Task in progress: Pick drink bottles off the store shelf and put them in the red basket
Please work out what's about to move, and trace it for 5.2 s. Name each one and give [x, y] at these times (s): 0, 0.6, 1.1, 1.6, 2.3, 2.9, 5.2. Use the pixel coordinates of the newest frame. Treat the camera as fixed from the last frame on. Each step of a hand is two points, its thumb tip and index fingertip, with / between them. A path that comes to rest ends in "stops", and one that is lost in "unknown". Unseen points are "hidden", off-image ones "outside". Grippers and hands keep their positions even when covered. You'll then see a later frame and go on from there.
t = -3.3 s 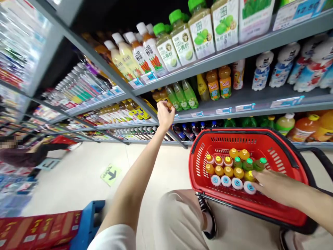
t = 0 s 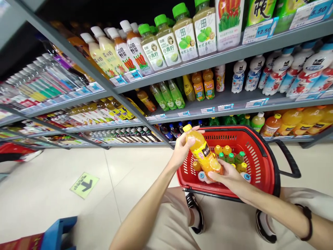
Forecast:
orange juice bottle with yellow cap: [203, 151] [204, 155] [200, 154] [200, 156] [206, 156] [210, 157] [201, 157]
left hand: [195, 139]/[200, 129] [200, 145]/[205, 133] [197, 142]/[201, 135] [191, 136]/[197, 135] [195, 138]/[201, 136] [197, 139]/[201, 138] [189, 133]/[197, 136]
right hand: [207, 171]/[208, 162] [206, 177]/[214, 167] [203, 175]/[208, 166] [207, 171]/[207, 168] [218, 158]/[214, 176] [224, 155]/[215, 176] unknown

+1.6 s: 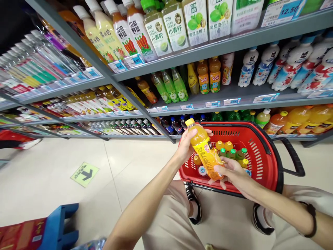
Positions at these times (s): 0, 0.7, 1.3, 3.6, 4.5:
orange juice bottle with yellow cap: [206, 150] [212, 151] [216, 152] [207, 151] [205, 149]
left hand: [198, 129]/[202, 128] [201, 131]/[206, 129] [203, 133]/[206, 132] [195, 126]/[202, 129] [191, 125]/[202, 130]
right hand: [212, 166]/[211, 163] [225, 153]/[219, 171] [230, 150]/[220, 171] unknown

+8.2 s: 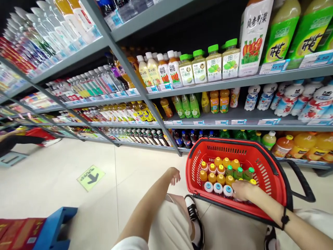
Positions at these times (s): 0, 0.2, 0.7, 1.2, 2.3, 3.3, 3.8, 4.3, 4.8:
left hand: [185, 173]/[182, 174] [186, 175]/[183, 176] [185, 173]/[182, 177] [186, 173]/[182, 176] [187, 172]/[183, 176] [190, 156]/[188, 155] [196, 131]/[196, 131] [194, 101]/[186, 97] [204, 106]/[198, 102]
right hand: [234, 194]/[236, 193] [233, 194]/[234, 195] [233, 196]/[236, 196] [234, 198]/[236, 196] [235, 196]/[239, 195] [236, 197]/[238, 197] [237, 197]/[236, 196] [240, 205]/[233, 199] [242, 213]/[234, 207]

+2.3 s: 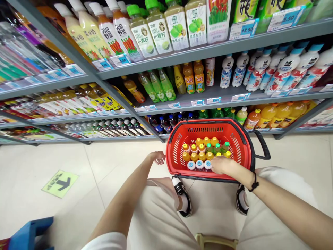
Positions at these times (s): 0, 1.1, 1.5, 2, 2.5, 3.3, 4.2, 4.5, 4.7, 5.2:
green drink bottle with green cap: [167, 85] [167, 85] [167, 85] [169, 87] [173, 89] [188, 139] [197, 146] [193, 145] [194, 145] [192, 147]
left hand: [169, 157]/[165, 162] [170, 141]/[167, 142] [172, 115]/[172, 115] [165, 80]/[155, 75] [176, 86]/[170, 82] [181, 130]/[178, 128] [200, 139]/[192, 136] [189, 131]/[185, 128] [189, 131]/[185, 128] [190, 138]/[187, 128]
right hand: [211, 170]/[215, 168] [212, 171]/[214, 170] [213, 170]/[213, 169] [215, 176]/[210, 173] [217, 182]/[211, 178] [200, 154]/[197, 150] [205, 146]/[198, 153] unknown

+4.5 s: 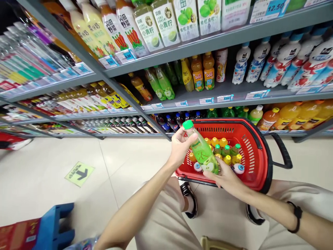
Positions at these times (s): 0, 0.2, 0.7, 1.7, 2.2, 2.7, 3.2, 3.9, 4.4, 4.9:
green drink bottle with green cap: [202, 149] [203, 149] [200, 151] [206, 157] [206, 157] [207, 156] [207, 157] [207, 156] [207, 148] [215, 149]
left hand: [198, 135]/[193, 130] [198, 135]/[193, 130] [199, 143]/[196, 131] [208, 149]/[196, 138] [210, 150]/[196, 138] [210, 151]/[197, 138] [211, 154]/[197, 138] [211, 149]/[196, 139] [203, 130]/[193, 132] [203, 127]/[198, 133]

